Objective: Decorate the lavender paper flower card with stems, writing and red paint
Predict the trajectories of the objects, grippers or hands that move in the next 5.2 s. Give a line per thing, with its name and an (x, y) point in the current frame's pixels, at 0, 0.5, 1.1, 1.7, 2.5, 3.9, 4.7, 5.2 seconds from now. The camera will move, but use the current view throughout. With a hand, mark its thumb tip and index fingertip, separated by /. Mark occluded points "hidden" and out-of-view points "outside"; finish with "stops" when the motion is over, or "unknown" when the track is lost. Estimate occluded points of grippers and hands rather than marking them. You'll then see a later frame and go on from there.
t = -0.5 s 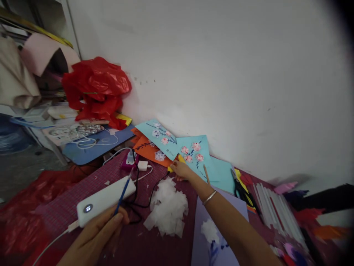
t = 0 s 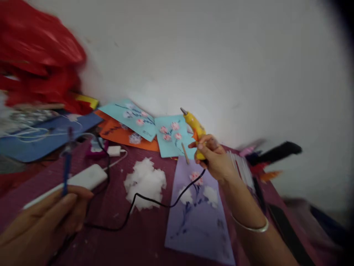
yellow hot glue gun: (196, 130) (280, 188) (284, 199) (262, 191) (245, 198) (247, 200) (283, 199) (159, 158)
blue-handled paintbrush: hidden hidden (213, 178) (224, 216) (231, 215) (229, 215) (213, 176) (105, 189)
right hand: (196, 145)/(201, 144) (281, 200)/(273, 189) (264, 206)/(260, 203) (252, 203)/(250, 206) (245, 212)/(235, 205) (247, 211)/(236, 204) (282, 210)/(260, 197) (162, 163)/(162, 141)

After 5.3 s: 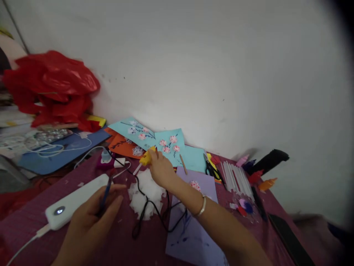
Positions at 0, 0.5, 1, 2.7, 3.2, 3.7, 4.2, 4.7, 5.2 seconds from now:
yellow hot glue gun: (147, 157) (175, 146) (237, 189) (189, 142) (144, 153) (142, 159) stops
blue-handled paintbrush: (106, 194) (106, 187) (188, 174) (82, 181) (147, 169) (182, 163) (189, 181) (187, 181) (185, 179)
pointed wooden stick: (183, 164) (183, 164) (183, 164) (183, 164) (183, 164) (183, 164) (179, 164) (176, 164) hidden
left hand: (122, 195)/(122, 189) (120, 195)/(124, 193) (185, 182)/(178, 189) (87, 197)/(92, 192) unknown
right hand: (152, 165)/(151, 149) (177, 151)/(176, 147) (240, 193)/(235, 192) (189, 148)/(193, 136) (141, 160)/(146, 155) (214, 171)/(214, 167) (180, 163)/(181, 159) (181, 162)/(179, 159) (178, 164)/(177, 163)

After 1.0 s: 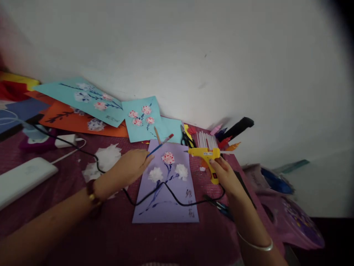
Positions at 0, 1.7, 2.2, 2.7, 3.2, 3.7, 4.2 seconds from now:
yellow hot glue gun: (207, 156) (159, 111) (106, 128) (103, 136) stops
blue-handled paintbrush: (158, 147) outside (90, 147) (149, 135) (161, 154) (159, 155) (157, 153)
pointed wooden stick: (158, 136) (158, 136) (158, 136) (158, 136) (153, 137) (148, 139) hidden
left hand: (153, 156)/(148, 164) outside unknown
right hand: (209, 159)/(204, 159) (155, 116)/(161, 100) (95, 137)/(105, 130) (188, 141)/(189, 138) (154, 137)/(155, 132) (154, 136)/(152, 132) (151, 138)/(150, 137)

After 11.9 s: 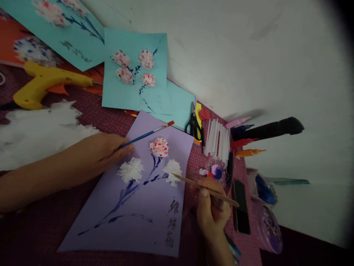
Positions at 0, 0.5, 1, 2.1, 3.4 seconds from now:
blue-handled paintbrush: hidden hidden (128, 120) (150, 184) (144, 177)
pointed wooden stick: (205, 190) (208, 190) (218, 177) (201, 190) (182, 125)
right hand: (203, 190)/(199, 188) (204, 188)/(199, 186) (217, 180)/(213, 175) (209, 193)/(196, 196) (190, 137)/(182, 122)

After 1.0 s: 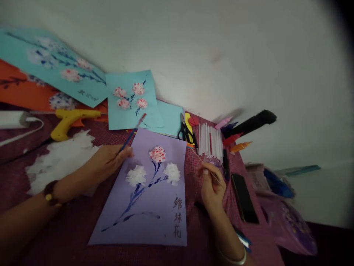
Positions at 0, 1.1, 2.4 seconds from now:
blue-handled paintbrush: (130, 136) (154, 185) (148, 179)
pointed wooden stick: (207, 168) (197, 183) (174, 133)
left hand: (130, 148)/(128, 158) (152, 202)/(149, 211) (143, 197)/(147, 211)
right hand: (206, 170)/(202, 166) (201, 181)/(193, 187) (181, 141)/(172, 130)

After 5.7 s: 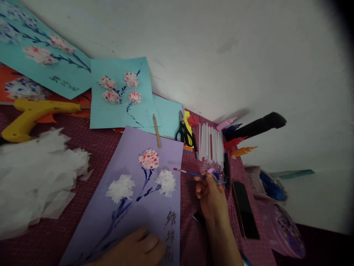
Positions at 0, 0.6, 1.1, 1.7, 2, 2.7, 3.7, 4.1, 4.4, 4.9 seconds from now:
blue-handled paintbrush: (198, 175) (186, 184) (189, 185) (202, 181) (194, 183) (198, 185) (187, 213) (203, 220) (200, 213) (200, 219)
right hand: (205, 173)/(202, 177) (197, 176)/(194, 181) (200, 181)/(196, 185) (209, 179)/(207, 181) (204, 179)/(201, 183) (209, 175)/(205, 182) (189, 225)/(183, 222) (205, 226)/(199, 221) (195, 211)/(187, 204) (199, 219)/(190, 214)

